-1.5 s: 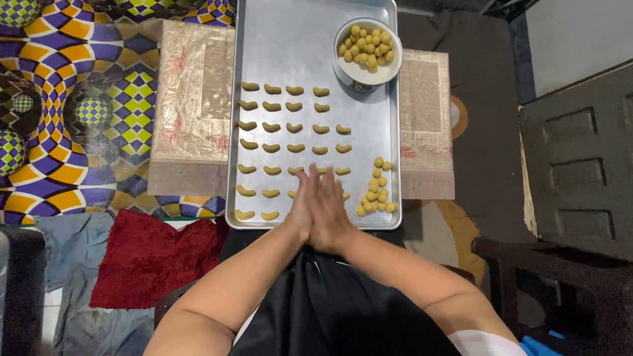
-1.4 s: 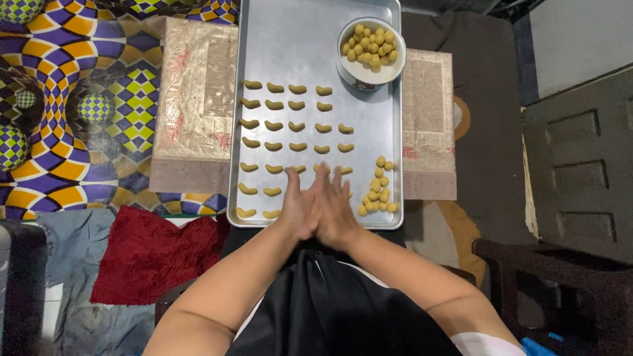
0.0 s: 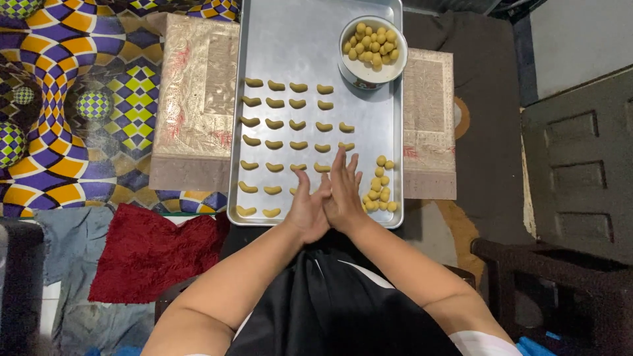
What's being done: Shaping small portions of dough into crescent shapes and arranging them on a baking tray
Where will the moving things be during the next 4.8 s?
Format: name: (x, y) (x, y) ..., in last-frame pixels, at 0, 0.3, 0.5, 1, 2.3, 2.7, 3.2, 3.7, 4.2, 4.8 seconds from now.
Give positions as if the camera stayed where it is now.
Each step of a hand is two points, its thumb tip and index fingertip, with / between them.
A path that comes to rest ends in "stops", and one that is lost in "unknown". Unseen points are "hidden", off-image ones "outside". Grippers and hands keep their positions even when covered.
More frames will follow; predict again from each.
left hand: (291, 166)/(336, 170) (285, 167)/(324, 165) (294, 169)/(341, 178) (292, 171)/(339, 179) (294, 174)/(339, 182) (297, 171)/(336, 178) (295, 176)/(336, 178) (289, 166)/(323, 167) stops
right hand: (321, 193)/(340, 150) (299, 227)/(322, 172) (312, 190)/(339, 150) (304, 199)/(329, 156) (312, 199)/(335, 153) (323, 196)/(341, 149) (309, 202)/(335, 156) (302, 252)/(313, 179) (304, 249)/(315, 177) (316, 192)/(345, 151)

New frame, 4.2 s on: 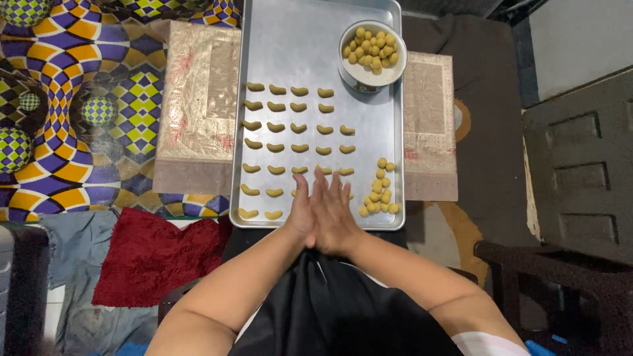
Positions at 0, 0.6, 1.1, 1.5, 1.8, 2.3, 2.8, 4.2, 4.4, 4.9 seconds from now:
yellow dough piece: hidden hidden (318, 210) (322, 203) (322, 201) (317, 209) hidden (345, 212) stops
left hand: (289, 165)/(325, 170) (291, 174)/(327, 170) (288, 170)/(329, 162) (279, 173)/(325, 168) (278, 172)/(313, 174) (310, 167)/(313, 171) (328, 179)/(322, 181) (314, 172)/(312, 177) stops
right hand: (307, 250)/(318, 179) (319, 193)/(347, 153) (308, 232)/(325, 168) (349, 186)/(341, 160) (319, 213)/(323, 196) (319, 212)/(317, 208) (321, 211)/(322, 216) (351, 217)/(352, 210) (352, 219)/(359, 220) (355, 219)/(359, 218)

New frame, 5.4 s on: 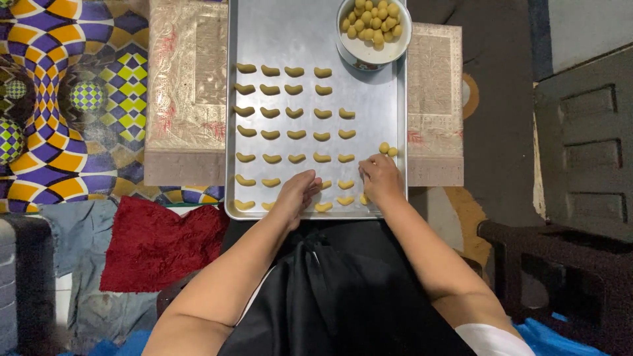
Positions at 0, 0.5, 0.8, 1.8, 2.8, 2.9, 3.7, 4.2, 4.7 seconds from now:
tiny dough scrap: (368, 162) (368, 162) (368, 162) (357, 169) (336, 171) stops
yellow dough piece: hidden hidden hidden hidden (384, 189) (387, 184) (363, 148) stops
yellow dough ball: hidden hidden hidden hidden hidden (394, 187) (379, 165) (369, 150) (369, 150)
left hand: (311, 170)/(314, 175) (316, 171)/(320, 177) (317, 172)/(318, 176) (307, 166)/(306, 166) (311, 169)/(309, 169) (311, 169)/(309, 169) (309, 167)/(309, 167) (293, 155)/(296, 155) (298, 157)/(299, 158)
right hand: (362, 172)/(361, 169) (348, 207)/(349, 205) (349, 209)/(352, 212) (354, 175)/(355, 166) (374, 196)/(381, 186) (376, 191)/(383, 183) (365, 153)/(368, 142) (345, 193)/(347, 184) (365, 161)/(368, 152)

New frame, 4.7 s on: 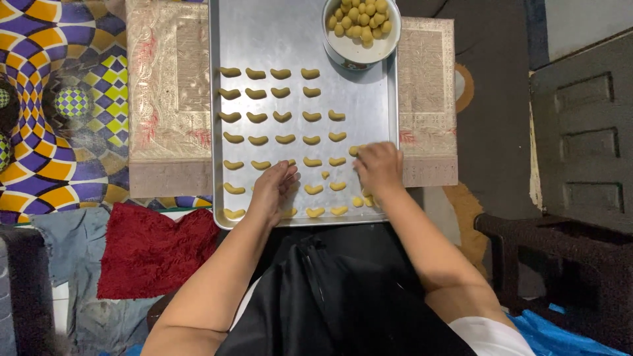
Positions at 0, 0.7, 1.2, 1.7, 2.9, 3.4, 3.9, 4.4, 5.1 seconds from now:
yellow dough piece: (354, 151) (341, 154) hidden hidden hidden hidden hidden hidden hidden
left hand: (284, 162)/(287, 162) (290, 155)/(312, 161) (257, 162)/(307, 159) (264, 172)/(318, 164) (274, 182)/(323, 174) (269, 172)/(309, 161) (255, 181)/(313, 158) (260, 192)/(304, 167) (261, 188)/(303, 163)
right hand: (354, 162)/(357, 153) (341, 161)/(344, 147) (276, 271)/(266, 191) (305, 178)/(325, 139) (302, 188)/(325, 143) (281, 274)/(292, 183) (284, 223)/(301, 170) (306, 188)/(341, 143) (310, 185)/(340, 142)

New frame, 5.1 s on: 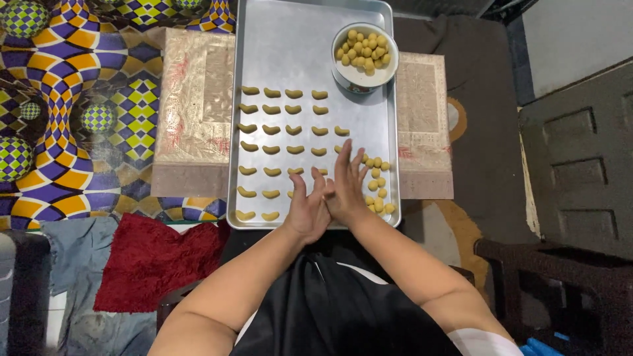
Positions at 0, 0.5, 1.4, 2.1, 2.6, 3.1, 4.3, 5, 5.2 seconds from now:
yellow dough piece: hidden (321, 202) (316, 209) (318, 207) (329, 183) (340, 163) (342, 114) stops
yellow dough ball: (370, 162) (370, 162) (370, 162) (370, 162) (370, 162) (370, 162) (370, 162) (327, 195) hidden
left hand: (281, 175)/(316, 162) (276, 172)/(331, 172) (304, 169)/(320, 176) (292, 170)/(324, 174) (315, 175)/(323, 182) (301, 161)/(319, 170) (310, 163)/(323, 169) (309, 169)/(330, 177) (301, 172)/(331, 176)
right hand: (322, 179)/(349, 143) (338, 192)/(337, 142) (319, 211)/(317, 205) (320, 215)/(321, 199) (314, 212)/(314, 209) (339, 167)/(341, 160) (355, 120)/(356, 113) (324, 200)/(325, 193) (319, 199)/(316, 159)

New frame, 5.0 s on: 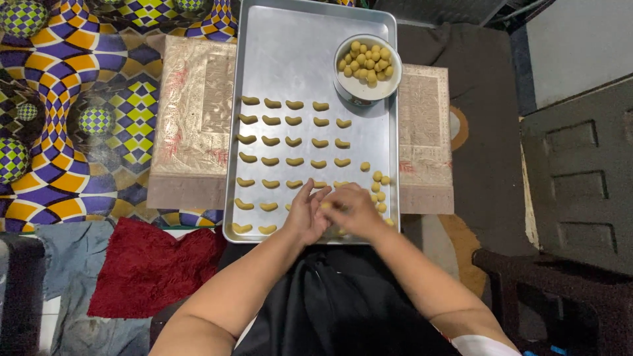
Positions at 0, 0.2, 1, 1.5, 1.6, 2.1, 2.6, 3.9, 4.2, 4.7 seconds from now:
left hand: (308, 179)/(329, 187) (300, 183)/(330, 187) (325, 196)/(325, 173) (279, 184)/(324, 183) (290, 187)/(334, 188) (292, 205)/(324, 183) (279, 184)/(316, 184) (291, 186)/(338, 195) (279, 177)/(326, 172) (296, 185)/(343, 196)
right hand: (323, 212)/(324, 205) (318, 211)/(315, 171) (296, 231)/(311, 183) (296, 273)/(314, 194) (318, 199)/(340, 167) (298, 245)/(323, 180) (293, 268)/(306, 199) (311, 217)/(333, 168) (297, 231)/(320, 184) (315, 217)/(336, 166)

